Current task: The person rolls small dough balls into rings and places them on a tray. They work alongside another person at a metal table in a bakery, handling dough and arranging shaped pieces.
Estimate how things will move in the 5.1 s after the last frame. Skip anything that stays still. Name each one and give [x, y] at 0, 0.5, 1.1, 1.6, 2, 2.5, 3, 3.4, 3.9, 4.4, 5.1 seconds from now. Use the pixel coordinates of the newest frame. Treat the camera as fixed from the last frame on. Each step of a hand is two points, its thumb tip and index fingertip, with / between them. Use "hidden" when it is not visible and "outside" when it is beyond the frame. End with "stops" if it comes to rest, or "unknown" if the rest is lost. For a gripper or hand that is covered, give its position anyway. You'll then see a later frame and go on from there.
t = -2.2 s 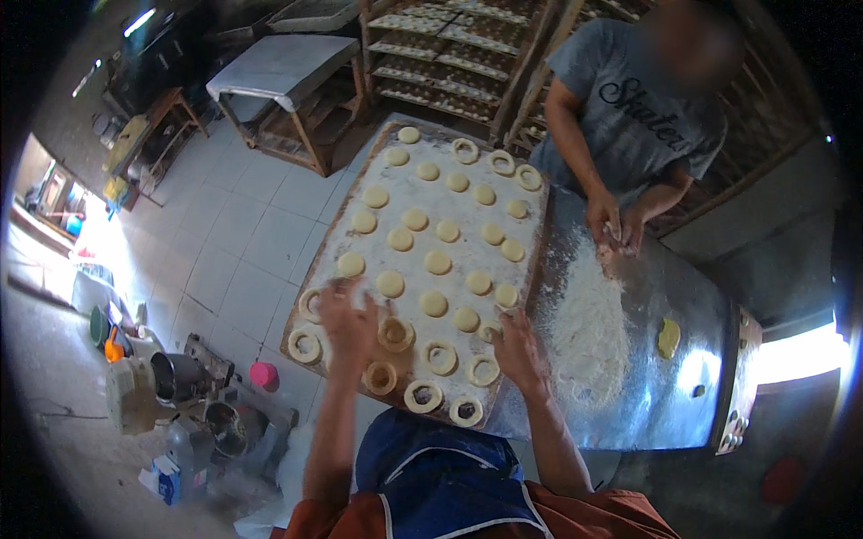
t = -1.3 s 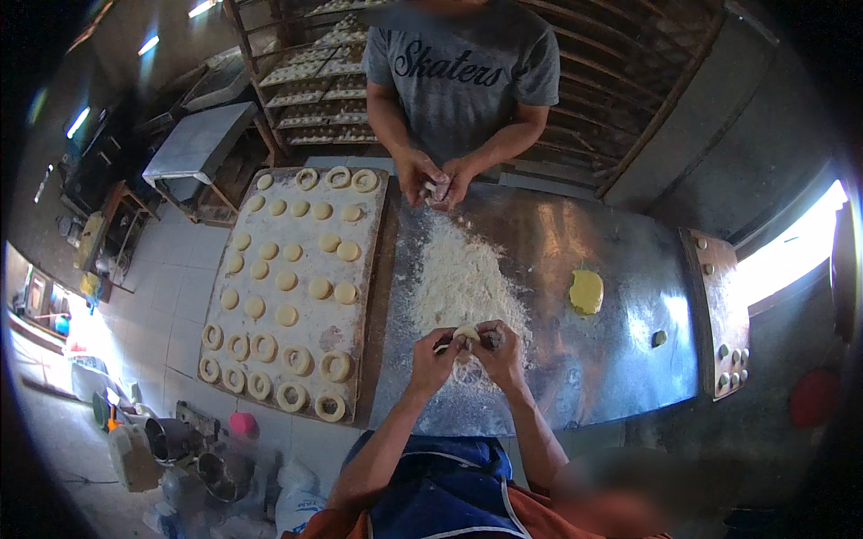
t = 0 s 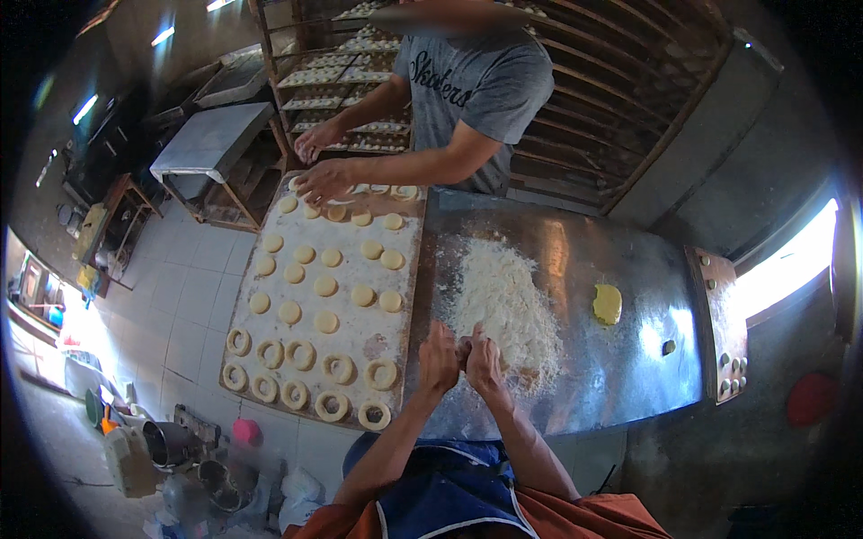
pale dough piece: [462, 348] [410, 351] [392, 324] [387, 335] stops
pale dough piece: [390, 300] [390, 300] [390, 300] [389, 301] [487, 334] [527, 351] [524, 354] [521, 357] [471, 345] [414, 336] [389, 332]
pale dough piece: [363, 295] [363, 295] [363, 295] [363, 295] [365, 296] hidden hidden hidden [494, 326] stops
left hand: [447, 332]/[444, 339] [390, 329]/[407, 339] [378, 310]/[376, 309] [386, 328]/[377, 322] [371, 304]/[362, 285] [515, 344]/[506, 333] [503, 322]/[504, 322] [504, 347]/[508, 328] [440, 326]/[449, 334] [382, 316]/[398, 331] [395, 316]/[393, 328]
right hand: [474, 325]/[461, 347] [428, 331]/[424, 354] [401, 347]/[415, 330] [398, 308]/[396, 290] [476, 338]/[481, 318] [521, 345]/[531, 344] [514, 334]/[533, 316] [517, 332]/[501, 342] [481, 324]/[470, 331] [438, 318]/[432, 333] [405, 314]/[403, 336]

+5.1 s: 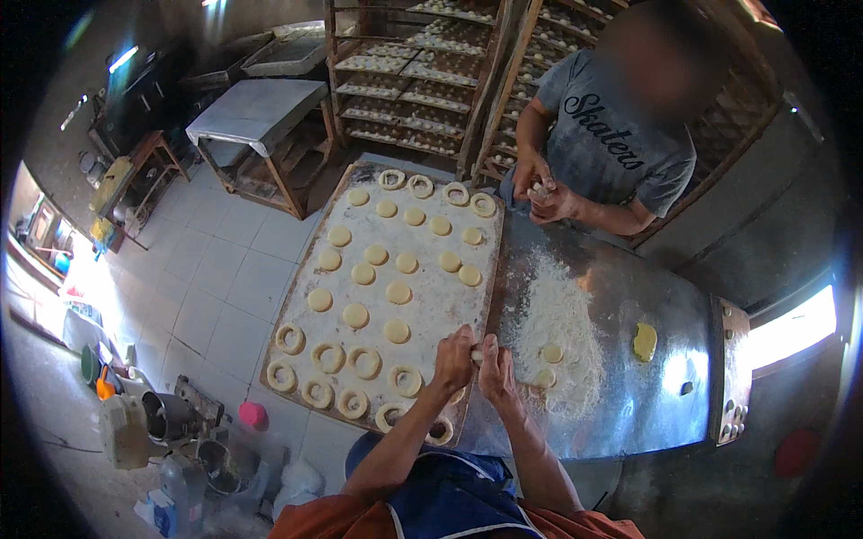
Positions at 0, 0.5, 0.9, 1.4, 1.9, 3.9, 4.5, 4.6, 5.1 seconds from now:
pale dough piece: [477, 354] [477, 343] [473, 309] stops
pale dough piece: [396, 330] [396, 330] [396, 330] [410, 338] [425, 346] hidden [530, 376] stops
pale dough piece: [399, 292] [399, 292] [399, 292] [399, 292] [449, 323] [518, 372] [466, 364] [452, 367] [419, 342]
left hand: [472, 335]/[466, 347] [459, 315]/[457, 333] [463, 301]/[456, 293] [418, 322]/[413, 304] [425, 351]/[419, 339] [505, 353]/[510, 366] [462, 347]/[457, 356] [453, 349]/[445, 355] [401, 320]/[394, 317]
right hand: [489, 336]/[476, 356] [492, 327]/[476, 343] [494, 339]/[504, 316] [449, 316]/[446, 293] [439, 326]/[446, 313] [521, 372]/[519, 360] [471, 353]/[465, 366] [461, 352]/[458, 371] [450, 360]/[463, 339]

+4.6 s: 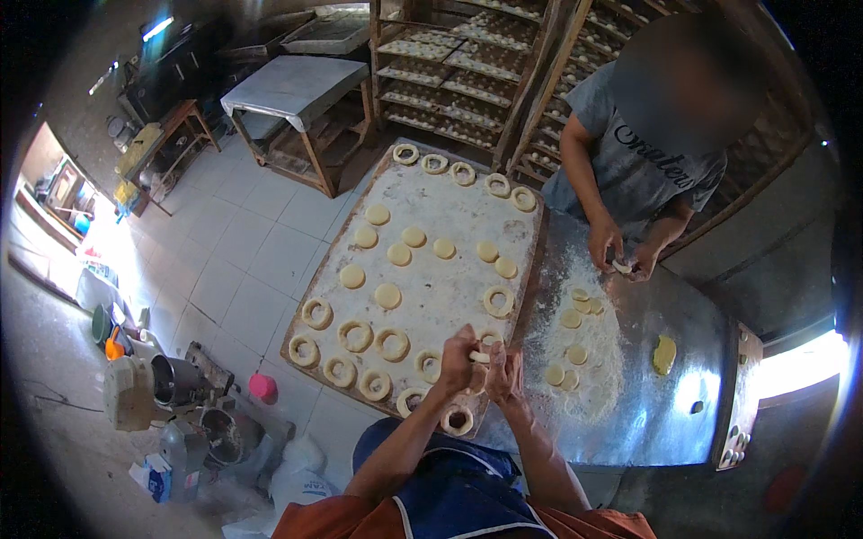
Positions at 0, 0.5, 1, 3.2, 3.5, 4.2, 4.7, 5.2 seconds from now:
pale dough piece: [554, 375] [554, 375] [555, 381] [473, 332] [467, 292] stops
pale dough piece: [480, 357] [449, 328] stops
pale dough piece: [399, 253] [399, 253] [399, 253] [399, 253] [399, 253] [404, 247] [553, 354] [588, 391]
pale dough piece: [388, 295] [388, 295] [388, 295] [388, 295] [388, 295] [388, 290] [518, 353] [555, 369]
left hand: [484, 339]/[473, 344] [432, 305]/[424, 301] [542, 375]/[540, 365] [462, 303]/[466, 322] [442, 263]/[450, 280] [392, 292]/[381, 283] [520, 360]/[524, 341] [587, 393]/[583, 385]
right hand: [491, 343]/[485, 362] [477, 351]/[493, 330] [554, 386]/[564, 378] [487, 320]/[476, 334] [472, 294]/[479, 284] [391, 260]/[398, 249] [545, 362]/[552, 347] [582, 397]/[592, 389]

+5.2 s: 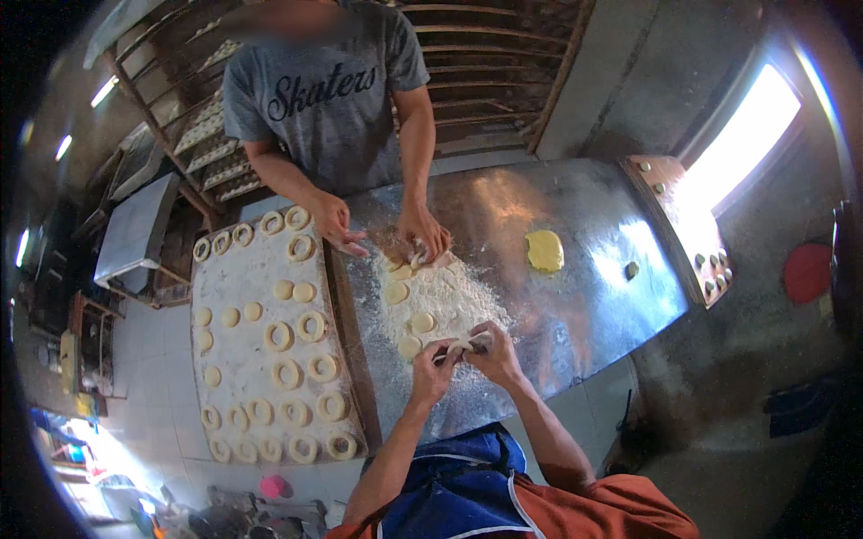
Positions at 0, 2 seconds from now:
pale dough piece: [460, 346] [290, 390]
left hand: [460, 349]/[455, 342] [265, 380]/[280, 386]
right hand: [464, 353]/[472, 338] [291, 378]/[296, 380]

